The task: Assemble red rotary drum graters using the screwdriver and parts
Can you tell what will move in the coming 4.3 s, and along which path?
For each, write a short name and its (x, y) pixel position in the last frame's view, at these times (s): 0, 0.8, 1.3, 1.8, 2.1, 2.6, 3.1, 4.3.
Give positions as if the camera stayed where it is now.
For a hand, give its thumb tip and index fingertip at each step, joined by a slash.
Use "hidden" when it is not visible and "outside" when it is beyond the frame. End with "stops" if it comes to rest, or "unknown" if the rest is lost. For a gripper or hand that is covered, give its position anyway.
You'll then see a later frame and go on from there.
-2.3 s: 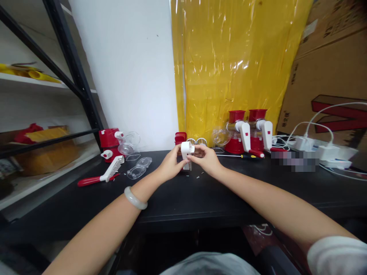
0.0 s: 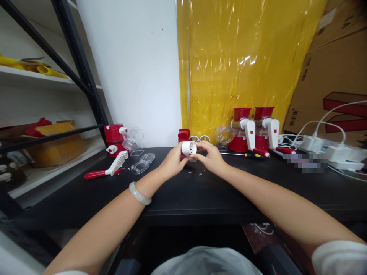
white crank handle with red grip: (189, 150) (189, 151) (189, 150) (188, 149) (184, 149) (185, 149) (183, 142) (185, 144)
left hand: (192, 158)/(191, 145) (193, 159)/(192, 146) (193, 157)/(192, 142) (195, 153)/(190, 141) (185, 145)/(183, 142) (185, 147)/(185, 144) (186, 144)/(181, 132) (190, 147)/(187, 140)
right hand: (190, 156)/(190, 147) (190, 156)/(189, 147) (191, 155)/(187, 146) (192, 150)/(189, 142) (189, 163)/(184, 145) (191, 159)/(183, 148) (191, 155)/(194, 140) (189, 155)/(191, 152)

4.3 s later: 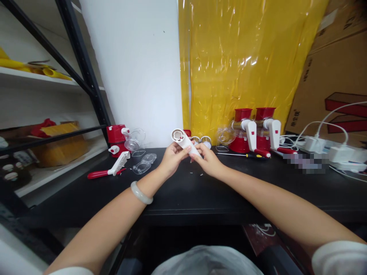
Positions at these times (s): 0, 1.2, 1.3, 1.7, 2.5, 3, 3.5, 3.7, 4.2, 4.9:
white crank handle with red grip: (186, 144) (181, 142) (180, 140) (185, 147) (184, 161) stops
black and yellow screwdriver: (246, 155) (246, 155) (246, 155) (246, 155) (240, 158) (238, 158) (229, 153) (225, 152) stops
small silver screw: (192, 173) (192, 173) (192, 173) (192, 173) (192, 173) (192, 173) (191, 174) (191, 174) (189, 168) (185, 153)
left hand: (191, 148)/(188, 140) (193, 148)/(190, 143) (192, 147)/(188, 141) (186, 156)/(187, 153) (177, 162)/(184, 154) (195, 166)/(194, 162) (192, 175)/(191, 174) (192, 175)/(190, 174) (189, 169)/(188, 169) (184, 155)/(185, 151)
right hand: (190, 155)/(192, 153) (193, 152)/(193, 153) (193, 151)/(192, 152) (225, 149)/(223, 149) (244, 158)/(241, 158) (244, 162)/(240, 159) (231, 156)/(228, 153) (227, 156)/(225, 153) stops

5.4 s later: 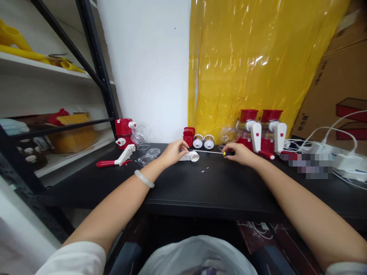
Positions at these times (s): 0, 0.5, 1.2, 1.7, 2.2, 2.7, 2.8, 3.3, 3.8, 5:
white crank handle with red grip: (186, 157) (186, 157) (186, 157) (186, 157) (186, 157) (186, 157) (186, 157) (186, 156) (181, 138) (179, 140)
black and yellow screwdriver: (222, 153) (222, 154) (223, 154) (223, 154) (223, 154) (223, 154) (223, 154) (224, 153) (223, 145) (219, 153)
left hand: (188, 152)/(188, 149) (189, 153)/(188, 149) (188, 153)/(189, 148) (188, 153)/(189, 148) (188, 153)/(189, 147) (188, 153)/(190, 146) (188, 153)/(190, 146) (188, 160)/(188, 148) (182, 146)/(180, 141) (179, 146)/(178, 139)

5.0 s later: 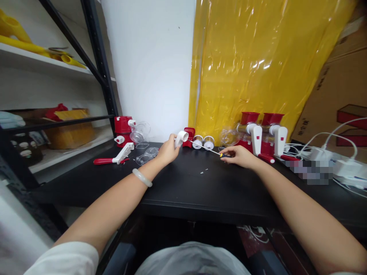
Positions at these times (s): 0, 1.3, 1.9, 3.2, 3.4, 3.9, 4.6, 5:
black and yellow screwdriver: (220, 154) (218, 154) (218, 154) (216, 142) stops
right hand: (221, 160)/(219, 156) (220, 160)/(217, 156) (221, 162)/(227, 156) (232, 140)/(231, 141) (232, 138)/(230, 141) (232, 141)/(233, 141) (237, 135)/(239, 141) (235, 139)/(238, 141)

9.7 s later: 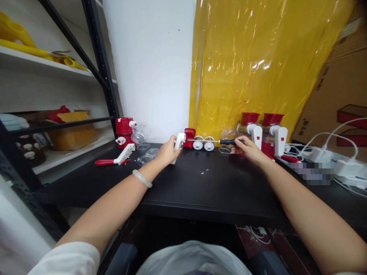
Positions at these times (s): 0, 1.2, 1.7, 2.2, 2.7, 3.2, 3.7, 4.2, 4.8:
black and yellow screwdriver: (217, 141) (219, 141) (219, 141) (218, 142) (218, 142) (217, 143) (219, 143) (218, 144) (219, 149)
right hand: (235, 141)/(237, 143) (235, 140)/(238, 136) (234, 143)/(237, 137) (234, 143)/(235, 140) (233, 143)/(235, 142) (232, 146)/(234, 142) (235, 138)/(235, 144) (233, 145)/(233, 146) (228, 147)/(234, 141)

